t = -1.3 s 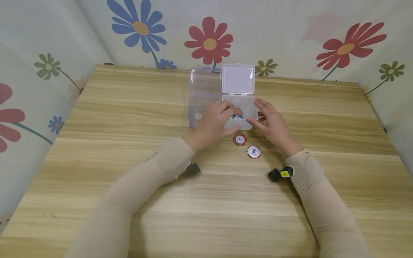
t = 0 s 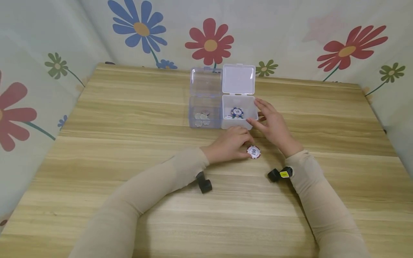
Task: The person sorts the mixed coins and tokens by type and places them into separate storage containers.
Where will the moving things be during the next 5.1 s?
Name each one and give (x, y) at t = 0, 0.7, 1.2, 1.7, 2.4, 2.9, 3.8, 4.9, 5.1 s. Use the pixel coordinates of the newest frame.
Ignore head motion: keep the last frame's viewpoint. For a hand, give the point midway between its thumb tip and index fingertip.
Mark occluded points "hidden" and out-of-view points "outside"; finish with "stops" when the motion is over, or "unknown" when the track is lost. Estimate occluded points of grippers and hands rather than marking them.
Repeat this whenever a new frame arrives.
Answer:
white 100 poker chip: (254, 152) (254, 152) (253, 152) (254, 150) (255, 140) (250, 130) (241, 111) (242, 117) (242, 117)
left hand: (247, 150) (248, 152) (248, 152) (249, 150) (249, 140) (245, 130) (237, 112) stops

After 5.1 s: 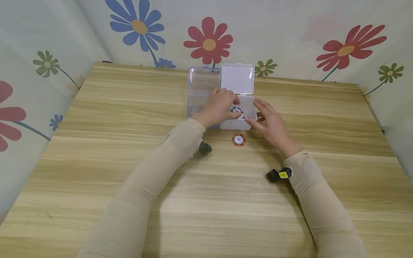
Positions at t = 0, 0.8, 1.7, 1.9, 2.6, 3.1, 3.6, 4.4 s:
left hand: (235, 111) (234, 108) (235, 118) (236, 123) (236, 140) (233, 141) stops

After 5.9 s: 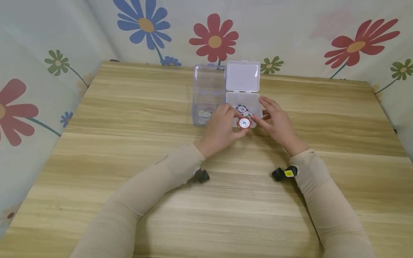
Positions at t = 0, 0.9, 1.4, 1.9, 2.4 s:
red 5 poker chip: (245, 123) (243, 104) (243, 105) (243, 105) hidden
left hand: (238, 124) (237, 106) stops

